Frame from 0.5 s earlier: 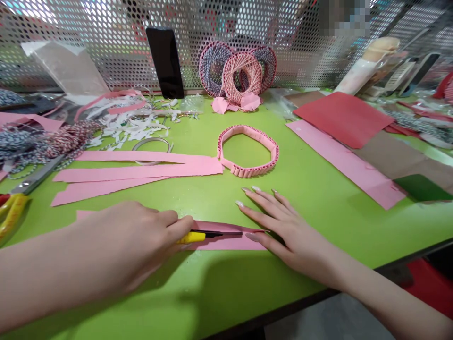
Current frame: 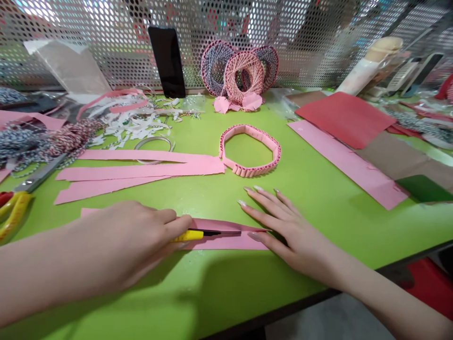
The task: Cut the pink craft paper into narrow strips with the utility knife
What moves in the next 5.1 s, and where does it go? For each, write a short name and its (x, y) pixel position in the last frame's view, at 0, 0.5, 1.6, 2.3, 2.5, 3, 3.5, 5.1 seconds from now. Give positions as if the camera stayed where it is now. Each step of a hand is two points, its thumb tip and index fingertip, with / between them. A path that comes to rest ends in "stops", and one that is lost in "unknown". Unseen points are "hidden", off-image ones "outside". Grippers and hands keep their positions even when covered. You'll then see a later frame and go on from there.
yellow and black utility knife: hidden hidden (112, 248) (157, 276) (158, 272) (197, 268) (196, 271) (189, 304)
pink paper strip: (185, 223) (181, 225) (161, 234) (100, 196) (95, 197) (113, 205) (132, 153) (60, 175)
right hand: (253, 231)/(239, 207) (254, 230)/(239, 207) (251, 234)/(238, 208) (190, 200)/(200, 199) (207, 223)/(224, 216) (200, 216)/(212, 217) (215, 178)/(214, 182) (144, 172)/(158, 178)

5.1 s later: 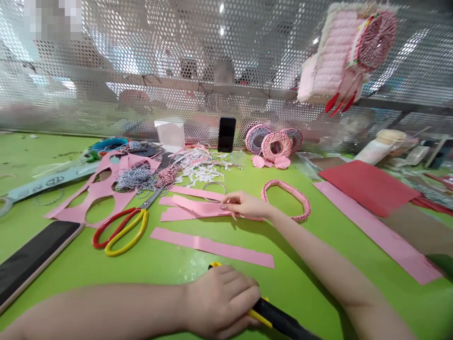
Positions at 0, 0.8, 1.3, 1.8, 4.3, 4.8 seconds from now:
yellow and black utility knife: (260, 308) (257, 309) (262, 309) (258, 298) (211, 220) (208, 227)
pink paper strip: (210, 246) (203, 245) (205, 237) (221, 205) (225, 208) (225, 208)
left hand: (261, 328)/(264, 302) (261, 331)/(261, 303) (260, 326)/(264, 299) (258, 317)/(260, 292) (215, 200)/(219, 202) (220, 206)/(221, 224)
right hand: (219, 207)/(221, 211) (227, 258)/(216, 230) (226, 250)/(216, 243) (235, 206)/(231, 207) (202, 246)/(195, 252) (210, 243)/(194, 256)

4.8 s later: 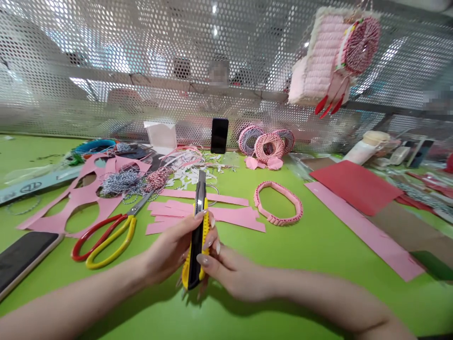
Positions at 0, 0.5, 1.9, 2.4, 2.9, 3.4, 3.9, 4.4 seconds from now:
yellow and black utility knife: (197, 236) (181, 201) (195, 218) (176, 192) (170, 187) stops
pink paper strip: (209, 196) (206, 195) (219, 228) (211, 219) (202, 214) (202, 213) (201, 212) (198, 208)
left hand: (209, 213)/(210, 232) (200, 197)/(189, 197) (193, 227)/(211, 189) (200, 201)/(196, 192) (197, 192)/(190, 186) (199, 194)/(191, 188) (196, 192)/(188, 186) (195, 195)/(187, 188)
right hand: (198, 255)/(183, 267) (214, 199)/(215, 191) (203, 213)/(200, 216) (199, 212)/(200, 226) (199, 217)/(196, 228) (198, 225)/(195, 227) (198, 221)/(195, 226) (201, 216)/(206, 226)

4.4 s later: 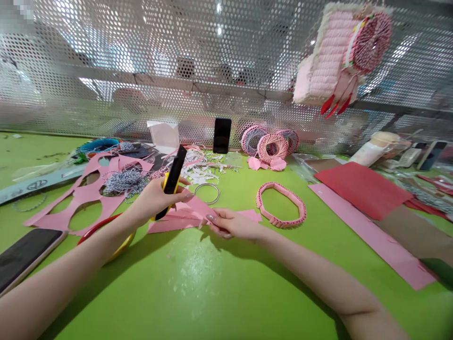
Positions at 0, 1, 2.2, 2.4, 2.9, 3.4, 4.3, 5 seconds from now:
yellow and black utility knife: (171, 183) (196, 211) (202, 226) (204, 220) (207, 216) (207, 214) (177, 179) (198, 203)
pink paper strip: (199, 208) (217, 241) (258, 212) (259, 211) (260, 213) (259, 215) (242, 230) (228, 240)
left hand: (196, 195)/(188, 188) (213, 229)/(201, 231) (219, 235)/(213, 211) (214, 220)/(213, 216) (198, 216)/(209, 209) (192, 215)/(209, 206) (188, 189)/(179, 185) (221, 226)/(210, 210)
right hand: (202, 216)/(207, 226) (230, 251)/(228, 269) (262, 222)/(258, 237) (263, 222)/(258, 235) (265, 223)/(260, 236) (264, 224)/(257, 238) (251, 242)/(247, 262) (235, 249)/(232, 270)

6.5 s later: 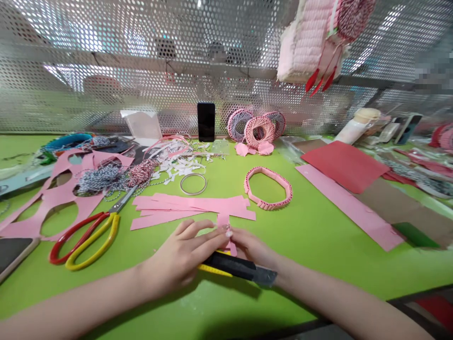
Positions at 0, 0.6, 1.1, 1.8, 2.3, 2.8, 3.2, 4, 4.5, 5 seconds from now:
yellow and black utility knife: (223, 264) (223, 265) (194, 202) (202, 215) (201, 243) (214, 276) (216, 286) (212, 289) (212, 290) (201, 232)
pink paper strip: (227, 233) (229, 233) (230, 234) (228, 259) (230, 263) (232, 268) (231, 273) (231, 275) (230, 274) (221, 250)
left hand: (197, 251)/(232, 234) (192, 261)/(231, 233) (205, 226)/(210, 208) (210, 263)/(214, 231) (207, 263)/(219, 242) (204, 258)/(222, 256) (204, 263)/(221, 260) (206, 266)/(224, 269) (208, 270)/(220, 268) (205, 237)/(212, 224)

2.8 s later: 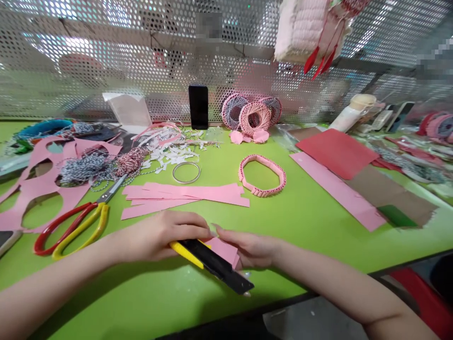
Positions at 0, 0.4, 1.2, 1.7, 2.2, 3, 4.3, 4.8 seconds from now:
yellow and black utility knife: (207, 261) (208, 270) (205, 273) (205, 274) (193, 219) (203, 214) (174, 206) (172, 203)
pink paper strip: (225, 252) (223, 257) (223, 259) (223, 258) (214, 236) (213, 245) (239, 207) (240, 207)
left hand: (197, 245)/(215, 241) (196, 249)/(214, 245) (199, 252)/(217, 254) (200, 256)/(213, 253) (197, 224)/(204, 212) (212, 233)/(201, 236) (183, 211)/(172, 209) (183, 208)/(167, 206)
right hand: (211, 225)/(217, 269) (215, 258)/(218, 271) (215, 268)/(223, 273) (213, 271)/(226, 272) (212, 244)/(210, 258) (209, 250)/(207, 266) (238, 203)/(238, 221) (239, 202)/(241, 222)

